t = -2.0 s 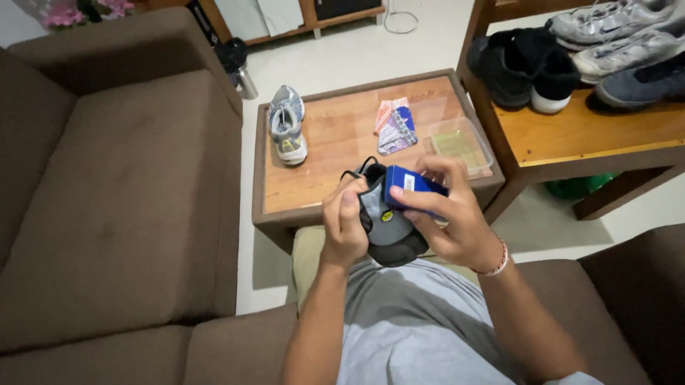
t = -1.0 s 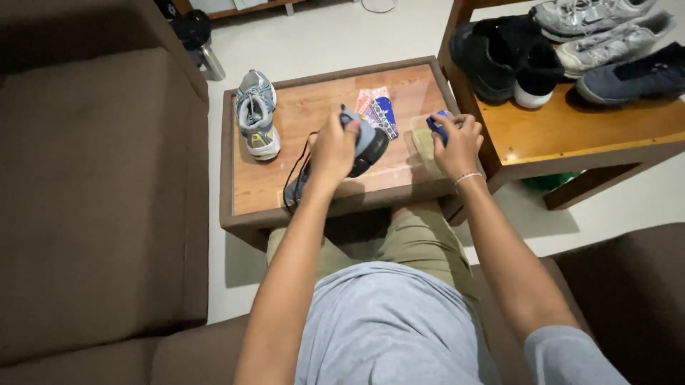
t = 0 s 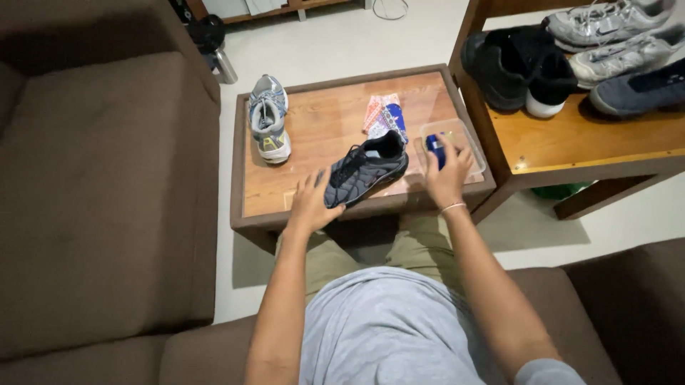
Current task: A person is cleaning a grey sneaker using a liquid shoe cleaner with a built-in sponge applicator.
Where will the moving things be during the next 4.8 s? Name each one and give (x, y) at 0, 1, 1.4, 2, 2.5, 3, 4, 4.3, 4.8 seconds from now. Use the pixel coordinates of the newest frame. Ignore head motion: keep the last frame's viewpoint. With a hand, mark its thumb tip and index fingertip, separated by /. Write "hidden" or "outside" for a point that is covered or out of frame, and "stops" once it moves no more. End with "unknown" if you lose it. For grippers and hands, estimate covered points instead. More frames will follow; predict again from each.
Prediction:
dark grey sneaker with black laces: (364, 171) (358, 177) (359, 168) (355, 149) (350, 162) (366, 169) (352, 197) (359, 199) (349, 204)
blue shoe-cleaning applicator brush: (436, 150) (453, 139) (440, 144) (396, 161) (415, 140) (406, 177) (452, 179) (410, 204) (430, 199)
left hand: (343, 209)/(329, 167) (342, 216)/(297, 173) (347, 203)/(318, 181) (328, 158)/(312, 166) (290, 186)/(296, 177) (325, 194)/(295, 167) (297, 234)/(275, 202) (308, 239)/(281, 205) (299, 244)/(265, 210)
right hand: (428, 156)/(436, 136) (448, 147)/(455, 129) (433, 149)/(442, 131) (387, 164)/(396, 143) (417, 135)/(421, 121) (386, 190)/(387, 165) (433, 185)/(434, 161) (391, 215)/(383, 204) (411, 206)/(409, 182)

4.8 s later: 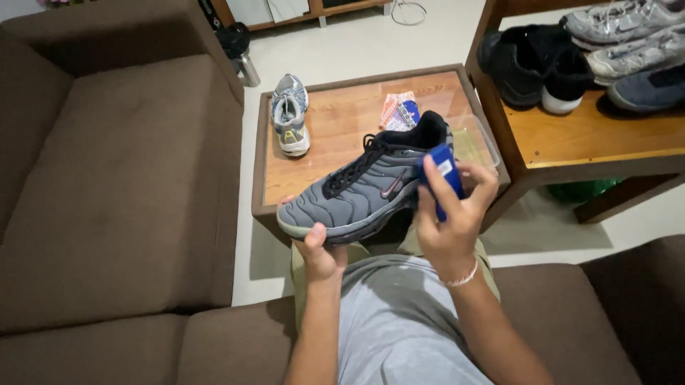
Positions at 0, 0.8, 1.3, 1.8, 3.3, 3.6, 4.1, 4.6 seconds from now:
dark grey sneaker with black laces: (366, 186) (373, 186) (385, 185) (362, 201) (371, 204) (379, 210) (364, 195) (356, 193)
blue shoe-cleaning applicator brush: (443, 178) (436, 187) (389, 215) (430, 184) (424, 184) (418, 194) (467, 141) (451, 139)
left hand: (319, 220)/(288, 190) (325, 222)/(297, 196) (343, 219)/(308, 198) (356, 235)/(304, 204) (363, 265)/(303, 232) (382, 270)/(325, 241) (374, 247)/(314, 224) (366, 236)/(309, 217)
right hand: (424, 186)/(423, 161) (420, 201)/(417, 181) (378, 226)/(364, 219) (418, 191)/(415, 167) (409, 204)/(403, 179) (406, 207)/(400, 183) (458, 145)/(464, 121) (446, 147)/(452, 129)

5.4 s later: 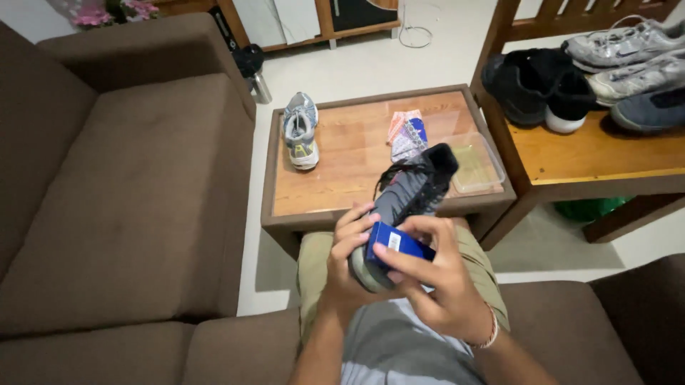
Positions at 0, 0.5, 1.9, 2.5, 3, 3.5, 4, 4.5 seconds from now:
dark grey sneaker with black laces: (402, 209) (403, 226) (354, 204) (352, 194) (352, 204) (356, 200) (349, 205) (365, 205)
blue shoe-cleaning applicator brush: (398, 247) (425, 186) (468, 141) (387, 209) (425, 183) (420, 203) (441, 183) (408, 207)
left hand: (407, 282)/(367, 241) (422, 284)/(361, 252) (311, 219)/(302, 205) (321, 223)/(308, 211) (335, 239)/(300, 216) (314, 241)/(317, 214) (303, 240)/(308, 216) (367, 255)/(305, 220)
right hand: (397, 268)/(376, 250) (414, 204)/(408, 175) (462, 148)/(469, 133) (372, 225)/(368, 204) (413, 193)/(414, 168) (406, 217)/(408, 196) (428, 191)/(430, 172) (396, 223)/(392, 198)

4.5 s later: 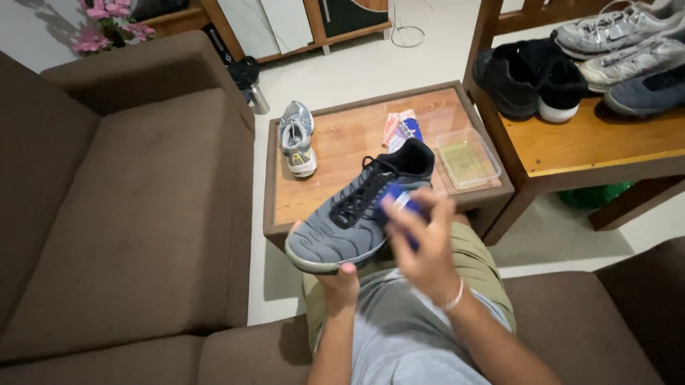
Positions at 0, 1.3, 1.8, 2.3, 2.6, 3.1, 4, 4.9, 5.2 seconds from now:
dark grey sneaker with black laces: (360, 210) (381, 212) (378, 208) (327, 204) (326, 218) (352, 237) (346, 229) (386, 184) (373, 197)
blue shoe-cleaning applicator brush: (400, 210) (375, 247) (379, 238) (447, 187) (470, 154) (419, 184) (448, 202) (429, 193) (405, 199)
left hand: (364, 259)/(303, 228) (374, 288)/(324, 216) (387, 295)/(323, 217) (271, 230)/(275, 221) (253, 233)/(276, 212) (269, 245)/(286, 207) (314, 223)/(317, 183) (382, 211)/(356, 188) (369, 238)/(353, 204)
right hand: (390, 226)/(383, 202) (375, 264)/(353, 254) (374, 261)/(359, 240) (453, 198)/(451, 183) (465, 158)/(468, 141) (412, 194)/(412, 175) (454, 196)/(460, 180) (435, 204)/(440, 185) (405, 210)/(409, 189)

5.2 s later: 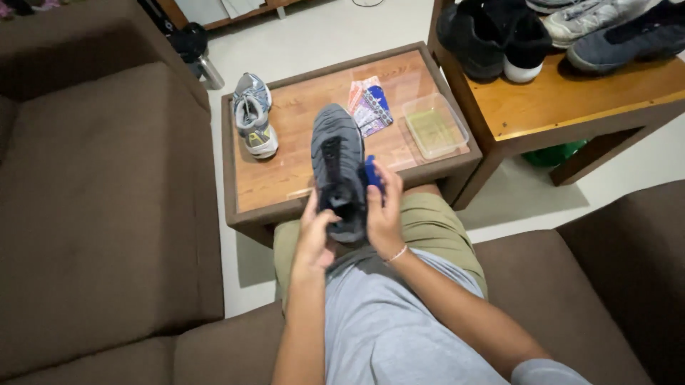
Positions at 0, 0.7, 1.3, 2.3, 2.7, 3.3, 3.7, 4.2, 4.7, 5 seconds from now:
dark grey sneaker with black laces: (339, 173) (316, 176) (345, 176) (341, 183) (342, 187) (340, 184) (339, 178) (337, 182) (325, 185) (324, 184)
blue shoe-cleaning applicator brush: (372, 173) (426, 110) (342, 196) (354, 161) (358, 153) (372, 114) (369, 105) (370, 121) (427, 113) (426, 104)
left hand: (339, 217)/(319, 182) (342, 242)/(334, 213) (350, 221)/(330, 193) (322, 203)/(328, 180) (323, 205)/(333, 189) (317, 219)/(311, 173) (314, 220)/(303, 175) (313, 218)/(302, 173) (306, 217)/(292, 177) (302, 207)/(296, 181)
right hand: (373, 185)/(376, 162) (425, 122)/(428, 105) (342, 212)/(325, 210) (352, 178)/(333, 169) (354, 172)/(338, 164) (362, 132)/(348, 115) (360, 120)/(343, 106) (371, 126)/(361, 111) (426, 123)/(431, 109) (419, 110)/(425, 94)

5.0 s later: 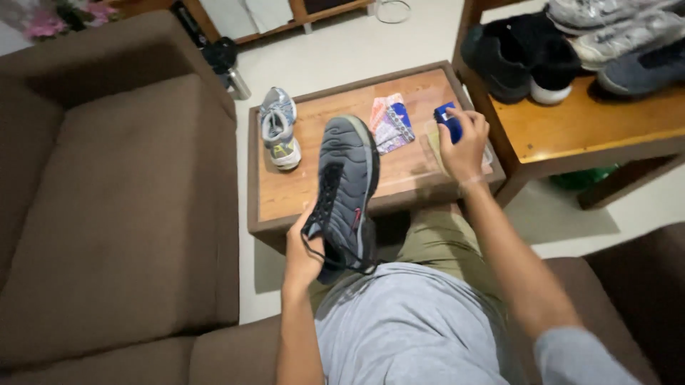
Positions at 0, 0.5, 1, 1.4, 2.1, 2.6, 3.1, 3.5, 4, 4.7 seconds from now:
dark grey sneaker with black laces: (345, 198) (364, 207) (365, 213) (356, 209) (363, 210) (346, 184) (332, 190) (325, 183) (301, 175) (336, 182)
blue shoe-cleaning applicator brush: (448, 122) (390, 177) (403, 157) (389, 170) (410, 139) (355, 240) (351, 250) (360, 246) (391, 216) (445, 130)
left hand: (322, 220)/(317, 194) (345, 221)/(347, 216) (352, 225)/(360, 227) (345, 221)/(353, 229) (349, 225)/(355, 225) (317, 209)/(334, 211) (320, 215)/(337, 218) (303, 220)/(309, 211) (312, 192)/(305, 195) (319, 204)/(331, 198)
right hand: (441, 127)/(448, 112) (378, 191)/(371, 187) (391, 175)/(381, 162) (380, 191)/(368, 178) (398, 158)/(392, 137) (354, 264)/(339, 255) (352, 267)/(339, 264) (357, 268)/(345, 258) (388, 232)/(381, 218) (443, 141)/(446, 124)

